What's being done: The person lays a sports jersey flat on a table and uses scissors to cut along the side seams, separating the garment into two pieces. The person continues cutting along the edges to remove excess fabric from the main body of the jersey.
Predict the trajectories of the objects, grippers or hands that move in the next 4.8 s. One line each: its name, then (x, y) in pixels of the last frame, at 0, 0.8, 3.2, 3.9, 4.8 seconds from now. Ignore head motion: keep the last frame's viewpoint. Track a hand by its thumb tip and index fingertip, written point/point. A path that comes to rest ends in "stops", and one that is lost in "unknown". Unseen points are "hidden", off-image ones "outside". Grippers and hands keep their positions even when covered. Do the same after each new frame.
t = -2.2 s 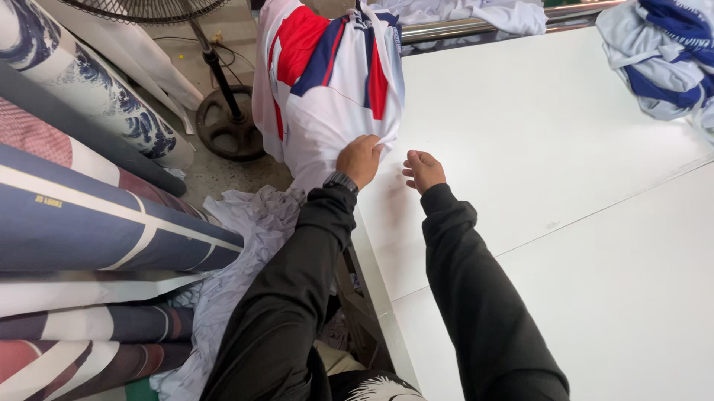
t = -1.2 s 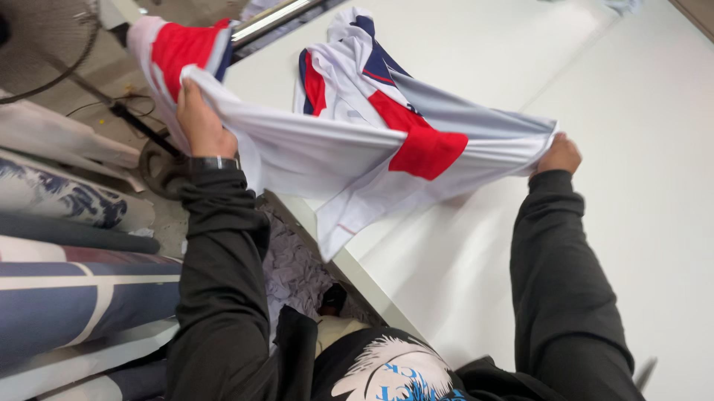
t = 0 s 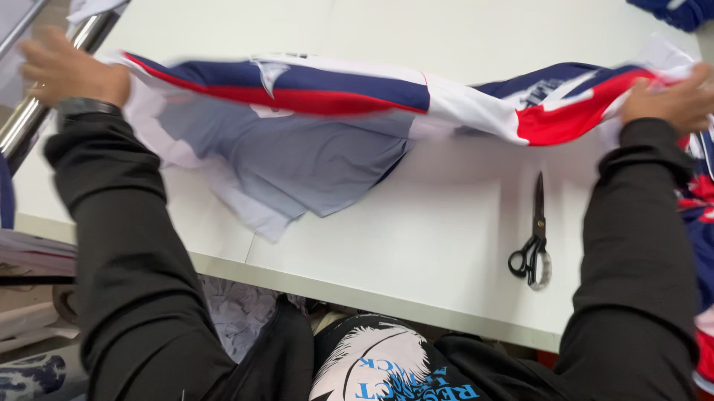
navy, red and white jersey fabric: (363, 117) (452, 129) (479, 109) (454, 161) (413, 174)
large black tailor's scissors: (537, 236) (537, 236) (537, 236) (537, 236) (533, 356)
left hand: (113, 68)/(49, 35) (456, 114)/(448, 83) (275, 87)/(277, 88) (302, 204)/(310, 171) (316, 208)/(294, 187)
right hand: (660, 81)/(710, 58) (549, 118)/(556, 102) outside (541, 261)/(564, 244) outside

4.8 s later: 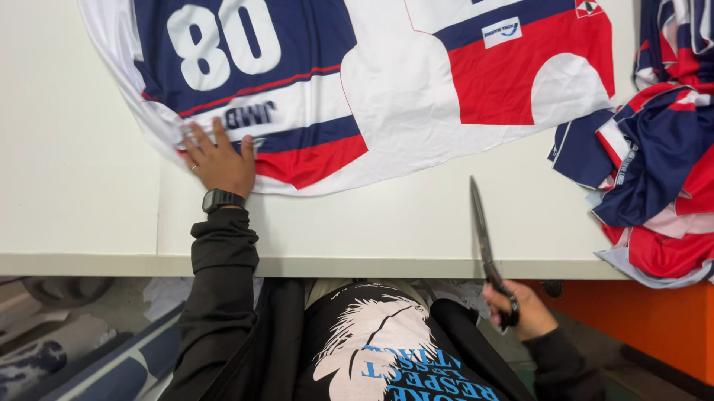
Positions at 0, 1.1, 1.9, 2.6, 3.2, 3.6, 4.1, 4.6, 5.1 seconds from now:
navy, red and white jersey fabric: (357, 72) (345, 107) (348, 110) (346, 101) (344, 94) (341, 95) (338, 95) (337, 89) (336, 86)
large black tailor's scissors: (491, 265) (413, 240) (409, 222) (409, 218) (409, 219) (404, 214) (401, 211) (403, 212) (397, 199)
left hand: (250, 139)/(217, 118) (361, 186)/(330, 146) (367, 199)/(331, 153) stops
right hand: (483, 294)/(482, 296) (420, 272)/(427, 281) (417, 254)/(425, 265) (419, 254)/(431, 265) (417, 254)/(431, 266) (417, 240)/(427, 257) (413, 240)/(425, 256) (414, 241)/(429, 256) (410, 227)/(422, 244)

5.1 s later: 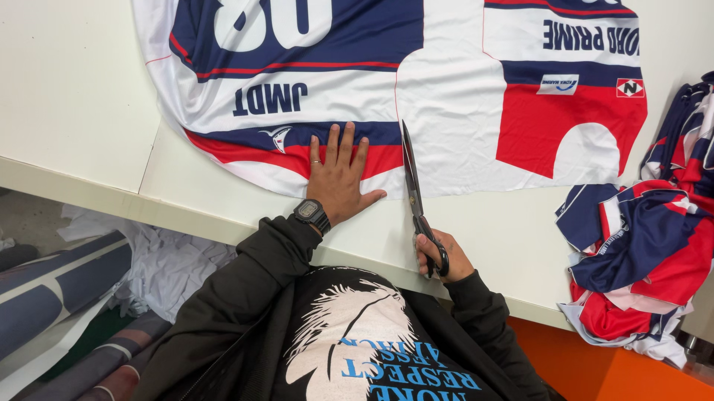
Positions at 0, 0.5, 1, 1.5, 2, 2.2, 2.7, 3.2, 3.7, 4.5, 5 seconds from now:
navy, red and white jersey fabric: (396, 65) (396, 63) (393, 57) (394, 57) (395, 50) (396, 50) (396, 47) (405, 42) (402, 44) (399, 42) (391, 40)
large black tailor's scissors: (417, 203) (416, 202) (413, 196) (410, 188) (408, 187) (409, 179) (408, 177) (408, 177) (404, 173) (400, 167) (393, 165)
left hand: (383, 193)/(364, 137) (384, 194)/(365, 137) (384, 193)/(363, 137) (384, 193)/(364, 137) (383, 190)/(373, 155) (382, 189)/(371, 155) (383, 190)/(370, 153) (383, 194)/(371, 155) (381, 196)/(370, 157) (380, 198)/(371, 160) (366, 176)/(361, 167)
right hand: (419, 233)/(420, 251) (418, 231)/(419, 249) (418, 225)/(417, 245) (411, 218)/(410, 236) (412, 216)/(408, 234) (415, 209)/(409, 228) (407, 204)/(409, 225) (407, 200)/(403, 223) (400, 197)/(399, 220) (396, 191)/(394, 213) (393, 190)/(385, 213)

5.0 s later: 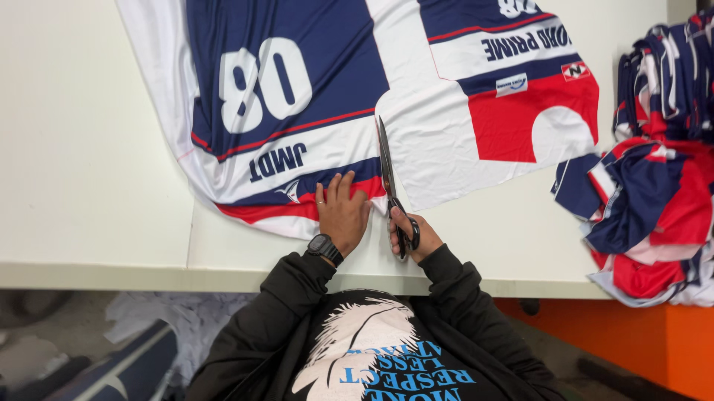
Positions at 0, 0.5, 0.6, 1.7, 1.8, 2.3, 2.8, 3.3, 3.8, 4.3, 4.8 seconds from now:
navy, red and white jersey fabric: (359, 87) (377, 72) (378, 71) (387, 69) (386, 69) (388, 69) (389, 68) (392, 70) stops
large black tailor's scissors: (389, 187) (393, 187) (394, 185) (397, 184) (394, 184) (396, 181) (395, 178) (392, 172) (387, 168) (385, 160) (385, 151)
left hand: (368, 202)/(362, 195) (318, 150)/(312, 154) (317, 151)/(311, 155) (338, 164)/(330, 155) (338, 164)/(331, 148) (351, 145)/(337, 112) (348, 146)/(338, 113) (348, 143)/(344, 113) stops
right hand: (395, 208)/(393, 231) (390, 208)/(388, 230) (391, 206)/(390, 229) (392, 203)/(390, 226) (389, 203)/(389, 226) (390, 198)/(385, 222) (386, 196)/(384, 218) (380, 184)/(372, 208) (375, 179)/(366, 203) (374, 169)/(357, 193) (374, 158)/(357, 182)

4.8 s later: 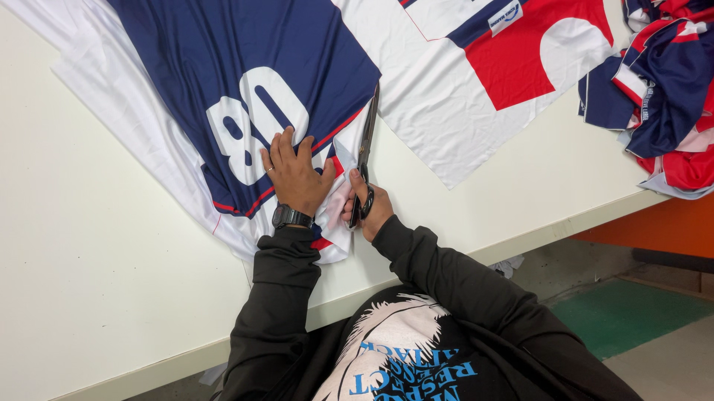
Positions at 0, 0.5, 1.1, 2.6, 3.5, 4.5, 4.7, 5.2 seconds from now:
navy, red and white jersey fabric: (331, 69) (331, 65) (330, 61) (337, 51) stops
large black tailor's scissors: (364, 157) (361, 158) (354, 156) (351, 148) stops
right hand: (355, 171)/(353, 198) (352, 170)/(349, 196) (342, 166)/(337, 193) (338, 157)/(331, 182) (337, 155)/(329, 180) (340, 153)/(332, 178) stops

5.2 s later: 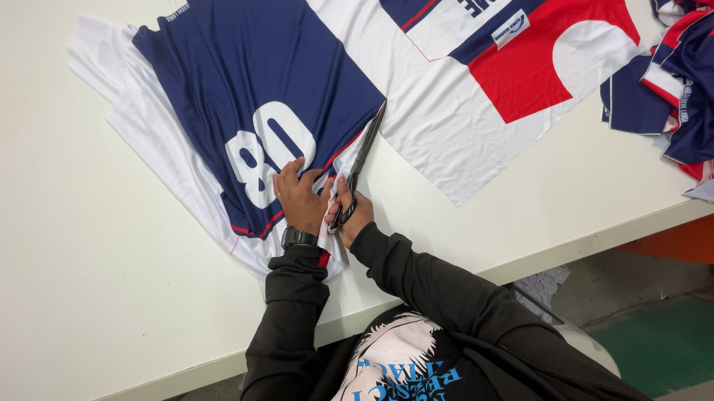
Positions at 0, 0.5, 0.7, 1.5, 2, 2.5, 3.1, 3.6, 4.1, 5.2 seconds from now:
navy, red and white jersey fabric: (340, 84) (334, 79) (331, 88) (366, 121) (376, 134) (367, 134) (367, 134) (349, 130) (319, 127) (277, 109)
large black tailor's scissors: (357, 169) (442, 205) (439, 166) (505, 211) (460, 218) (443, 199) (441, 198) (505, 178) (483, 141) hidden
left hand: (331, 181)/(319, 175) (322, 178)/(313, 170) (318, 181)/(309, 169) (378, 205)/(354, 177) (382, 214)/(348, 184) (380, 213)/(344, 186) (381, 213)/(344, 187) (314, 206)/(279, 187) (205, 186)/(187, 199) (230, 156)/(189, 145)
right hand: (344, 177)/(341, 199) (443, 243)/(462, 239) (448, 202)/(467, 187) (511, 237)/(509, 242) (465, 245)/(462, 261) (445, 225)/(440, 243) (441, 225)/(439, 243) (502, 227)/(529, 213) (491, 184)/(514, 149) unknown

